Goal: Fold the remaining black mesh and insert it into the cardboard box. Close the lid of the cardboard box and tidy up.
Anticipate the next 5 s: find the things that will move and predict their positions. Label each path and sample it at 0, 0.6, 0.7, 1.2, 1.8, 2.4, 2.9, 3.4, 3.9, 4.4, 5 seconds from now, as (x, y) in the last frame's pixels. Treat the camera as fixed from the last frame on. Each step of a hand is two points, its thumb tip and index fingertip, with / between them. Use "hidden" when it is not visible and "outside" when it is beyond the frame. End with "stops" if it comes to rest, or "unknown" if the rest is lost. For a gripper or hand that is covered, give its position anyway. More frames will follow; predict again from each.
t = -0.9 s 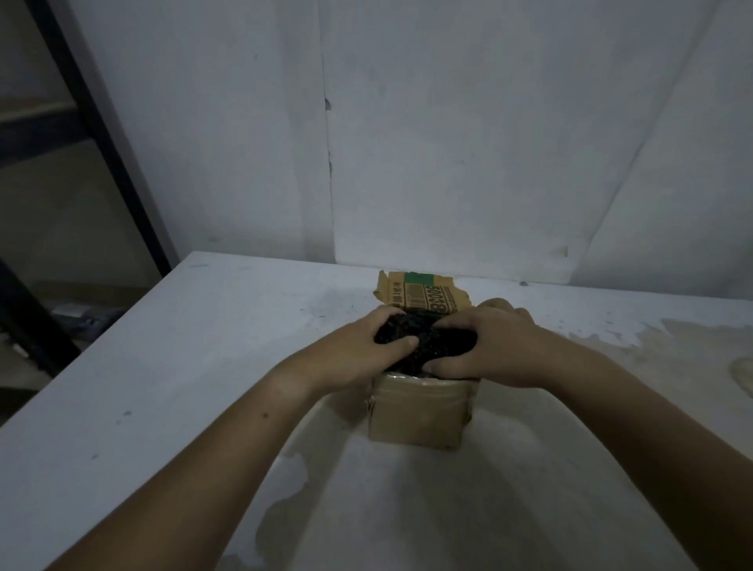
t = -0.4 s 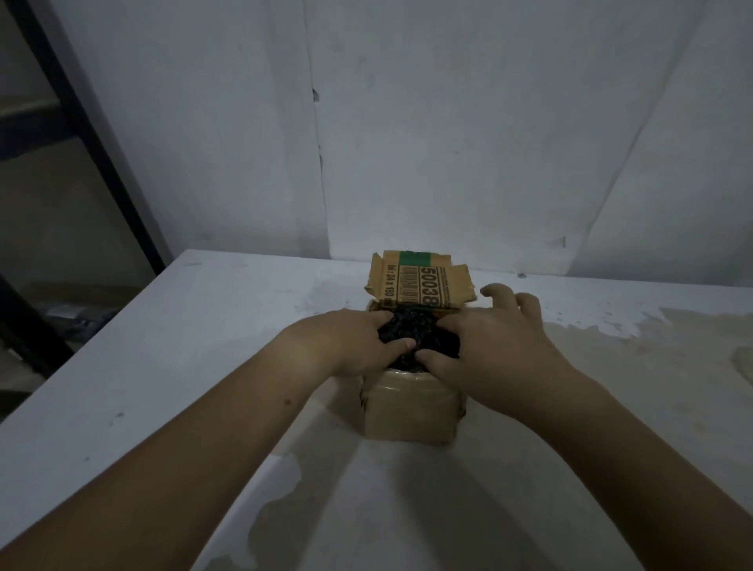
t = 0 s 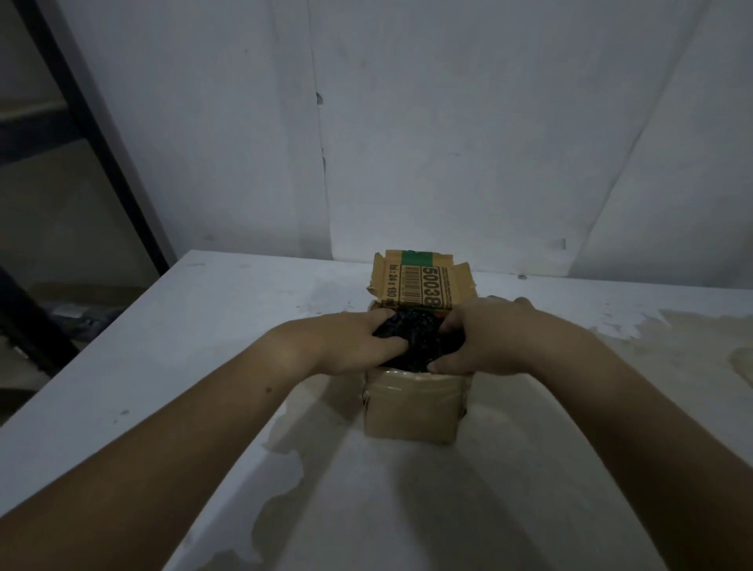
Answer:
black mesh bundle: (418, 338) (411, 341) (413, 340) (412, 339) (420, 336) (419, 339) (414, 339) (409, 341) (399, 346) (397, 336) (418, 342)
left hand: (411, 339)/(408, 315) (379, 332)/(395, 326) (380, 335)/(395, 324) (395, 349)/(396, 336) (409, 329)/(408, 308) (394, 326)/(404, 306) (386, 328)/(398, 319) (379, 335)/(385, 303) (375, 353)/(382, 323) (386, 347)/(375, 291) (384, 340)/(386, 323)
right hand: (423, 361)/(440, 336) (421, 353)/(413, 323) (423, 352)/(418, 326) (432, 356)/(405, 344) (419, 417)/(414, 359) (421, 402)/(433, 383) (428, 402)/(431, 371) (425, 350)/(437, 337) (388, 394)/(376, 355) (403, 385)/(378, 358) (422, 378)/(412, 334)

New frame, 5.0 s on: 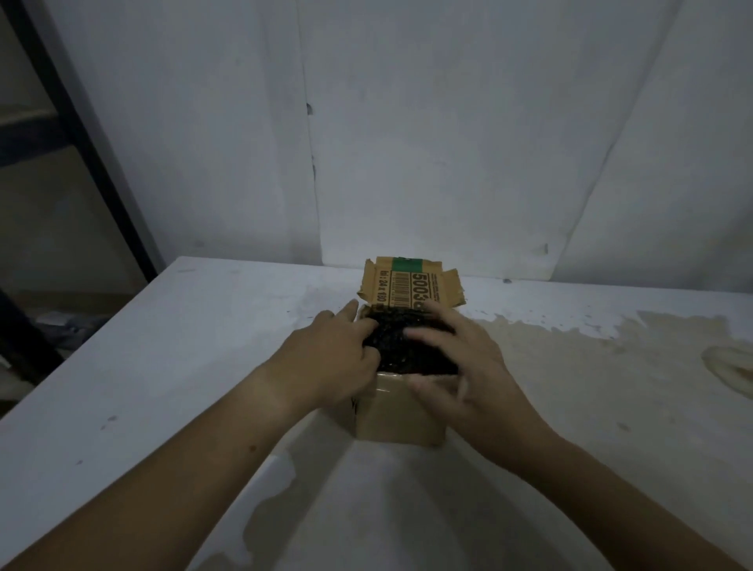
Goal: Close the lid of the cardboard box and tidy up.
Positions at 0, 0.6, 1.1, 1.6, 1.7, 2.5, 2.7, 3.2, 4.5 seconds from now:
small cardboard box with lid: (401, 381) (408, 375) (405, 376) (406, 377) (407, 376) (406, 380) (405, 378) (408, 373) (413, 357)
left hand: (373, 340)/(375, 325) (362, 328)/(383, 313) (346, 304)/(351, 277) (357, 301)/(372, 313) (357, 307)/(370, 300) (397, 391)/(394, 322) (397, 387)/(394, 321) (384, 360)/(394, 321) (413, 387)/(399, 309)
right hand: (410, 375)/(400, 333) (458, 308)/(452, 278) (463, 311)/(456, 285) (472, 325)/(455, 317) (468, 328)/(455, 319) (421, 377)/(419, 369) (424, 400)/(421, 394) (414, 417)/(421, 415) (415, 385)/(452, 300)

